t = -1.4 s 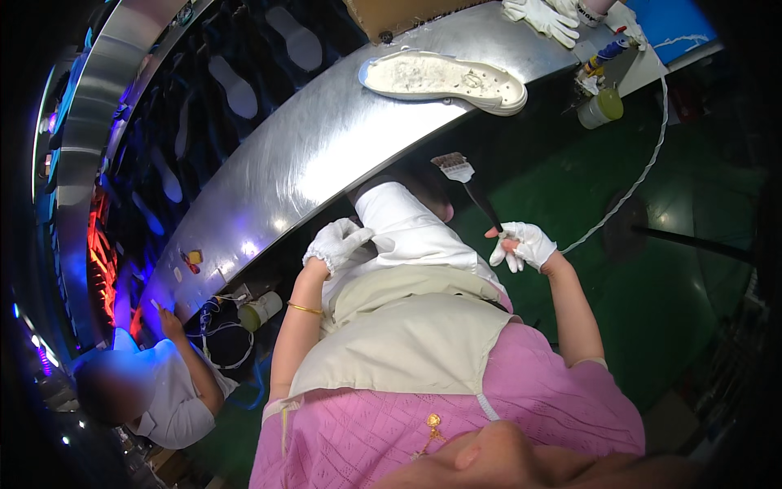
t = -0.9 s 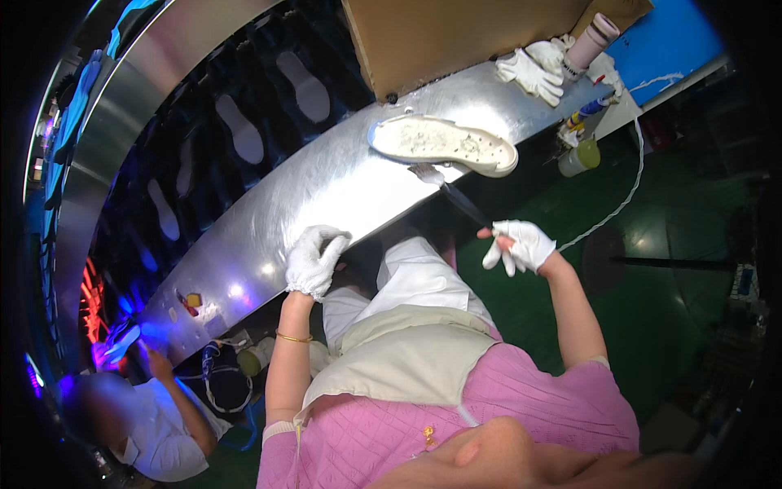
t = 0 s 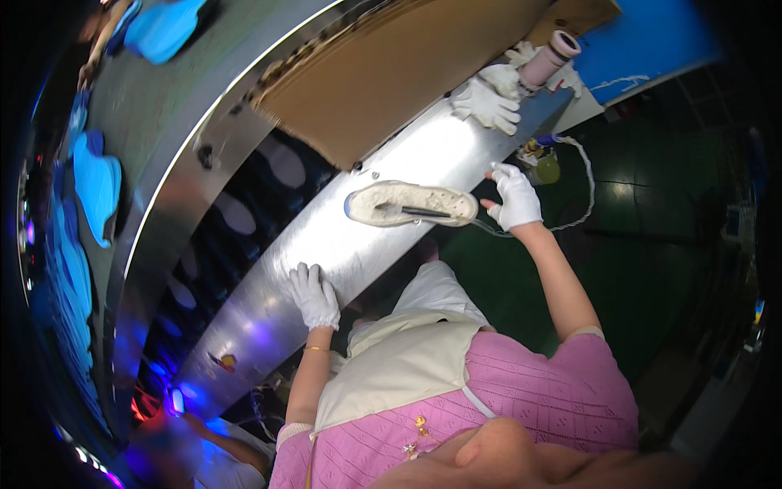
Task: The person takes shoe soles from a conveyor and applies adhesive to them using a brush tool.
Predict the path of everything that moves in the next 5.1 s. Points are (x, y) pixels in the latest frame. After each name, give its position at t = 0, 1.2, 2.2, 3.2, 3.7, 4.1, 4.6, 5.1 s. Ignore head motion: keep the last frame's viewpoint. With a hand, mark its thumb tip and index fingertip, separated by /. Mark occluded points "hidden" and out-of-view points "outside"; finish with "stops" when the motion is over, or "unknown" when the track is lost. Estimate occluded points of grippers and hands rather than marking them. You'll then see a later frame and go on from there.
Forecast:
pink thermos bottle: (544, 66) (541, 56) (293, 383) hidden hidden hidden hidden hidden
pink thermos lid: (563, 45) (559, 32) (233, 434) (214, 375) (224, 355) (229, 350) (226, 353) (225, 359)
left hand: (327, 285)/(317, 268) (334, 307)/(321, 295) (279, 423)/(203, 408) (212, 330)/(196, 314) (218, 303)/(203, 282) (223, 293)/(210, 270) (219, 297)/(208, 275) (217, 303)/(205, 282)
right hand: (487, 203)/(490, 176) (522, 47)/(548, 45) (329, 329)/(298, 295) outside unknown

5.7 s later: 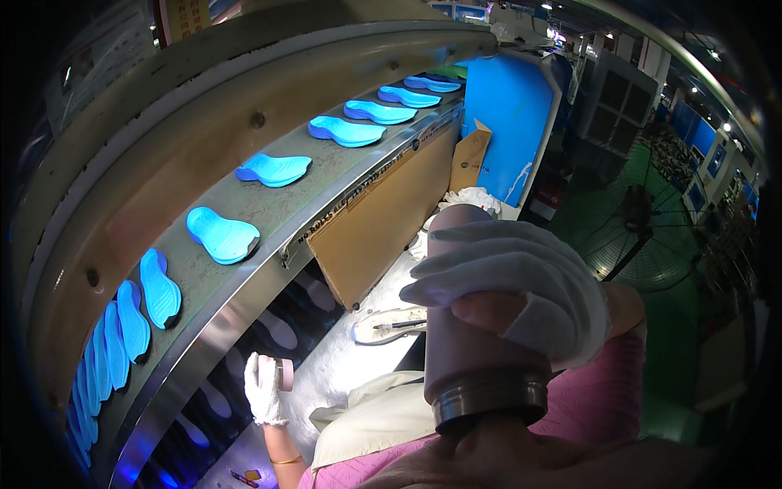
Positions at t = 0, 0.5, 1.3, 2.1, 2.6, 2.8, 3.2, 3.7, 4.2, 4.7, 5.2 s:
pink thermos bottle: (480, 330) (499, 367) (512, 411) (517, 446) (557, 468) (584, 466) (626, 440) (638, 393) (469, 286) (452, 268) (453, 220)
pink thermos lid: (281, 374) (282, 375) (281, 376) (277, 380) (275, 387) (275, 388) (282, 384) (289, 377) (402, 238) (499, 204) (460, 196)
left hand: (269, 363)/(256, 355) (269, 363)/(257, 353) (269, 360)/(257, 351) (258, 361)/(256, 346) (248, 370)/(251, 344) (248, 368)/(250, 341) (254, 365)/(256, 335) (259, 353)/(259, 327) (352, 284)/(311, 234) (452, 285)/(443, 229) (409, 285)/(386, 249)
right hand: (448, 312)/(479, 307) (460, 352)/(487, 314) (470, 363)/(484, 339) (463, 378)/(499, 361) (498, 362)/(509, 355) (510, 351)/(526, 348) (520, 355)/(549, 345) (528, 342)/(555, 328) (453, 336)/(440, 291) (422, 307)/(419, 278) (435, 245)/(446, 212)

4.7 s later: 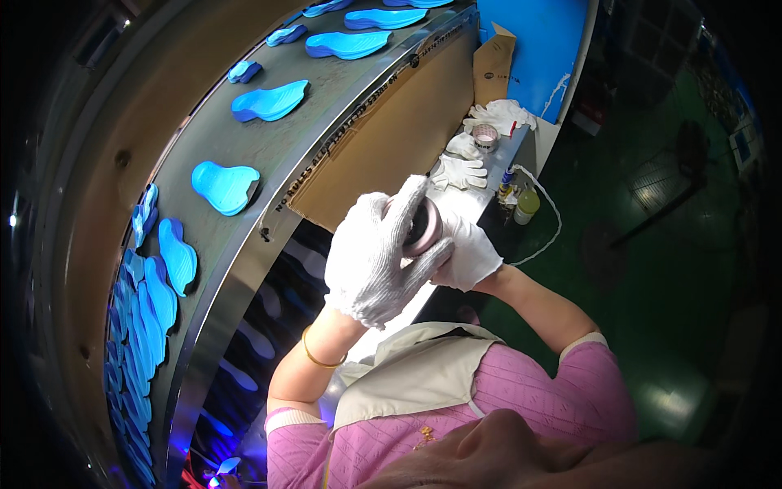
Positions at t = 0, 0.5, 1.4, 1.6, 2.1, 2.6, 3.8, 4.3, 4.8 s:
pink thermos bottle: (430, 238) (462, 149) (484, 123) (481, 122) stops
pink thermos lid: (415, 226) (464, 124) (489, 101) (484, 98) stops
left hand: (436, 252)/(420, 186) (403, 236)/(375, 197) (362, 407)/(343, 409) (353, 408)/(332, 409) (245, 396)/(221, 389) (177, 363)/(145, 347) (145, 354)/(141, 351) (150, 362)/(141, 369) (175, 351)/(157, 336)
right hand: (413, 265)/(410, 232) (449, 175)/(460, 135) (466, 114)/(473, 110) (467, 109)/(471, 109) (443, 264)/(442, 263) (451, 244)/(443, 244) (423, 261)/(422, 253) stops

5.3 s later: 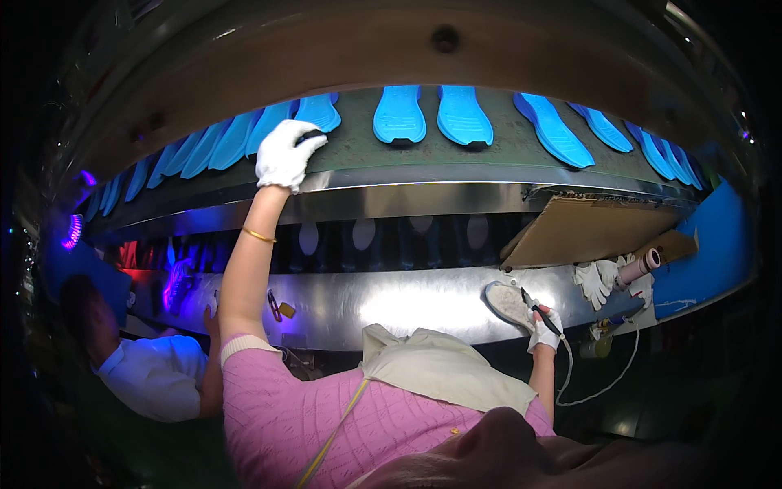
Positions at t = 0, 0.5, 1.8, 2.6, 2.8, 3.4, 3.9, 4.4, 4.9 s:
black-handled glue brush with hose: (544, 317) (537, 305) (484, 288) (482, 286) (493, 285) (478, 294) (490, 290) (465, 315) (447, 342)
blue shoe sole: (316, 115) (319, 287) (435, 317) (440, 315) (436, 319) (438, 319) (441, 318) (427, 308) (411, 309)
left hand: (320, 136)/(314, 134) (243, 185)/(254, 239) (379, 268)/(432, 253) (383, 265)/(430, 249) (382, 262)/(433, 253) (387, 262)/(430, 256) (389, 268)/(438, 258) (378, 262)/(428, 256) (363, 255)/(422, 255)
right hand: (533, 313)/(539, 306) (525, 304)/(531, 297) (462, 272)/(473, 263) (458, 268)/(467, 259) (471, 268)/(479, 258) (456, 285)/(462, 274) (461, 274)/(472, 268) (440, 297)/(451, 290) (430, 325)/(439, 319)

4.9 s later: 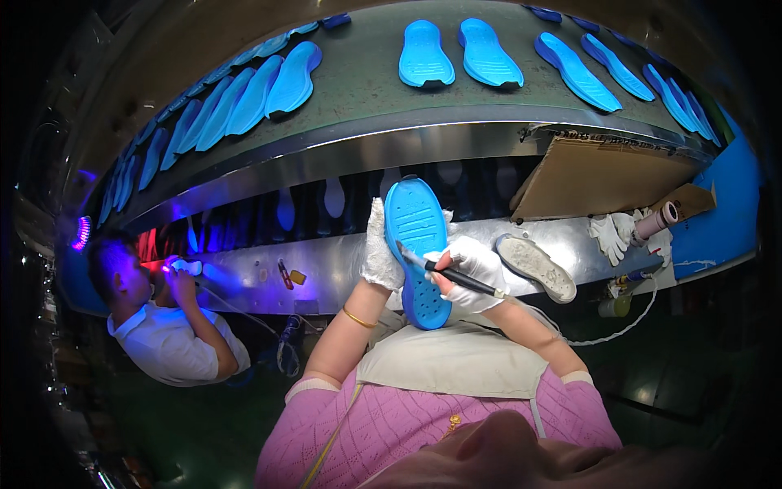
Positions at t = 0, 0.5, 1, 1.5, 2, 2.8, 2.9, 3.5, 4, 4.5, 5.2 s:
black-handled glue brush with hose: (450, 274) (464, 255) (462, 266) (471, 267) (466, 270) (492, 254) (502, 253) (490, 254) (481, 282) (510, 262) (481, 267)
blue shoe sole: (419, 253) (413, 225) (372, 199) (422, 206) (434, 213) (414, 265) (426, 271) (453, 266) (435, 242) (457, 238) (427, 190)
left hand: (368, 202)/(428, 200) (367, 220)/(433, 207) (314, 223)/(399, 170) (378, 209)/(448, 185) (441, 184)/(449, 197) (387, 211)/(432, 219) (402, 226)/(442, 226) (405, 209)/(460, 212) (380, 195)/(441, 193) (393, 220)/(469, 212) (365, 202)/(442, 175)
right hand: (439, 269)/(447, 261) (447, 265)/(452, 259) (450, 270)/(454, 260) (458, 283)/(461, 274) (455, 278)/(456, 273) (482, 257)/(492, 243) (490, 253)/(500, 241) (475, 261)/(487, 252) (461, 290)/(467, 282) (494, 263)/(500, 254) (469, 274)/(469, 268)

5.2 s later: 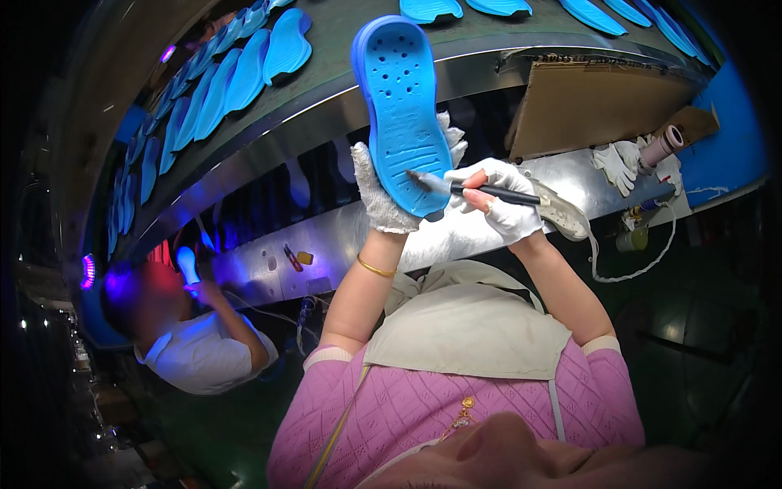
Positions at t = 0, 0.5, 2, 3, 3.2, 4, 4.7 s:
black-handled glue brush with hose: (477, 191) (481, 195) (522, 151) (548, 182) (558, 183) (510, 163) (491, 173)
blue shoe sole: (403, 120) (417, 121) (470, 166) (332, 20) stops
blue shoe sole: (287, 46) (287, 46) (287, 46) (287, 46) (287, 46) (287, 46) (228, 67)
blue shoe sole: (247, 71) (247, 71) (247, 71) (247, 71) (247, 71) (247, 71) (211, 93)
left hand: (346, 145)/(421, 109) (350, 127)/(434, 111) (438, 126)/(483, 152) (329, 35)/(387, 29) (346, 52)/(377, 54) (214, 108)/(210, 99) (259, 97)/(248, 78)
right hand: (465, 200)/(464, 194) (474, 204)/(471, 201) (505, 160)/(505, 151) (540, 184)/(543, 174) (551, 188)/(554, 178) (503, 168)/(508, 158) (481, 180)/(484, 169)

